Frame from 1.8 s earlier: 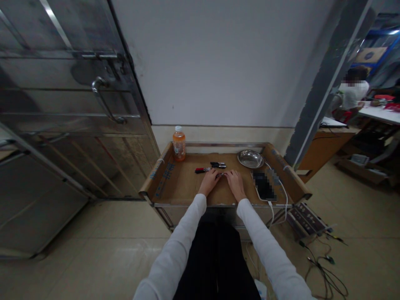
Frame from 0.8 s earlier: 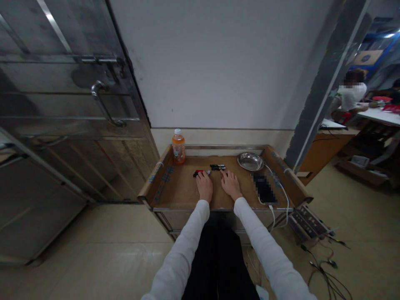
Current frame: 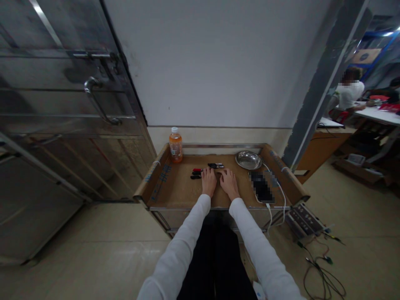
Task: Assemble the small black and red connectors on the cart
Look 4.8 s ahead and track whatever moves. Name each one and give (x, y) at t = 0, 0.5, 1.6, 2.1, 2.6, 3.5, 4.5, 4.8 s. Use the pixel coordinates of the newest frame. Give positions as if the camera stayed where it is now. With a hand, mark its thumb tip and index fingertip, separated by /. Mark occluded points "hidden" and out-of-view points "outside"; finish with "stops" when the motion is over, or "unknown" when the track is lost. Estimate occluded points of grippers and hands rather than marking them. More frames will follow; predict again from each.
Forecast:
black-capped pen: (217, 167) (217, 167) (218, 168) (219, 170) (218, 172) (197, 177) stops
left hand: (212, 174)/(213, 171) (212, 174)/(213, 171) (218, 173)/(218, 165) (220, 177)/(221, 173) (218, 175)/(217, 173) (199, 179)/(200, 177) (214, 172)/(214, 169) (215, 174)/(216, 171)

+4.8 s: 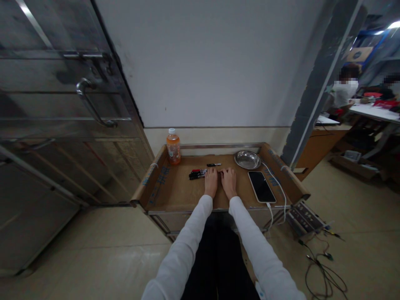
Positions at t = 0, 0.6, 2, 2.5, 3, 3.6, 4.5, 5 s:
black-capped pen: (214, 165) (214, 165) (217, 175) (200, 176) (196, 181) (196, 181) (195, 181) (216, 179)
left hand: (214, 174)/(216, 172) (219, 172)/(222, 164) (215, 179)/(217, 175) (207, 178)/(206, 175) (210, 181)/(212, 178) (213, 182)/(218, 181) (198, 182)/(195, 178) (212, 181)/(215, 176)
right hand: (223, 173)/(221, 172) (227, 174)/(223, 170) (222, 179)/(217, 173) (220, 182)/(221, 172) (221, 182)/(222, 175) (222, 182)/(222, 176) (223, 182)/(221, 176) (218, 182)/(214, 177)

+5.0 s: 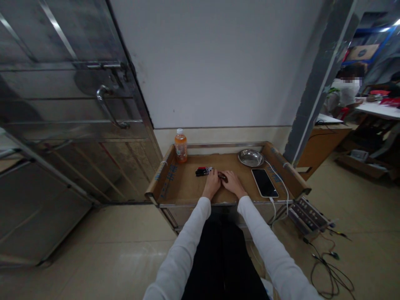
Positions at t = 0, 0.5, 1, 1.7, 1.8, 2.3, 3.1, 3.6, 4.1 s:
black-capped pen: (202, 175) (202, 175) (202, 175) (202, 175) (202, 175) (202, 175) (202, 175) (202, 174) (221, 172)
black-capped pen: (221, 176) (225, 170) (223, 171) (222, 171) (222, 171) (223, 171) (223, 169) stops
left hand: (218, 178)/(220, 173) (221, 174)/(223, 165) (219, 170)/(219, 167) (217, 174)/(220, 172) (217, 174)/(220, 172) (222, 175)/(224, 172) (217, 174)/(219, 172) (208, 173)/(208, 171) (221, 174)/(222, 171)

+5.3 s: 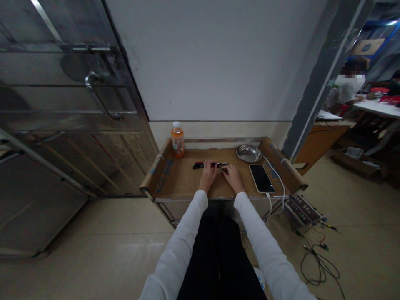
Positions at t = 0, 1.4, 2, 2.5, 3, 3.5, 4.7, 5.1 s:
black-capped pen: (199, 167) (199, 167) (199, 167) (199, 167) (199, 167) (218, 166) stops
left hand: (216, 165)/(216, 163) (219, 170)/(221, 168) (218, 169)/(218, 169) (210, 168)/(211, 165) (205, 167)/(203, 165) (221, 168)/(220, 166) (212, 164)/(211, 159) (212, 164)/(212, 159)

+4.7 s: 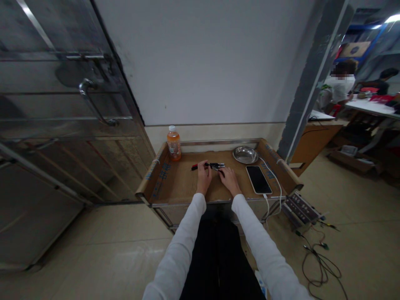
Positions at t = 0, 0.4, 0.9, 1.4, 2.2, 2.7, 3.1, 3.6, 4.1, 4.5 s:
black-capped pen: (195, 168) (195, 168) (195, 168) (195, 168) (195, 168) (195, 168) (200, 166) (204, 165) (215, 169) (214, 168)
left hand: (209, 167)/(208, 162) (209, 167)/(209, 162) (214, 173)/(217, 171) (217, 174)/(218, 173) (214, 172)/(215, 172) (204, 171)/(203, 167) (204, 171)/(201, 164) (202, 170)/(203, 168) (216, 171)/(217, 165) (214, 169)/(214, 164)

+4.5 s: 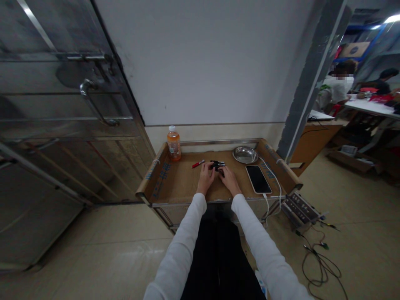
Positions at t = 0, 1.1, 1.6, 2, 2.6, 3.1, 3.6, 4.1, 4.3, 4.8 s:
red-capped pen: (198, 164) (198, 164) (198, 164) (198, 164) (198, 164) (198, 164) (198, 164) (200, 167) (204, 167) (218, 170)
left hand: (213, 168)/(214, 164) (216, 174)/(218, 173) (209, 178)/(211, 175) (214, 169)/(215, 169) (213, 171)/(214, 167) (214, 173)/(215, 173) (205, 170)/(203, 164) (200, 171)/(200, 169) (200, 170)/(201, 169) (217, 171)/(217, 166)

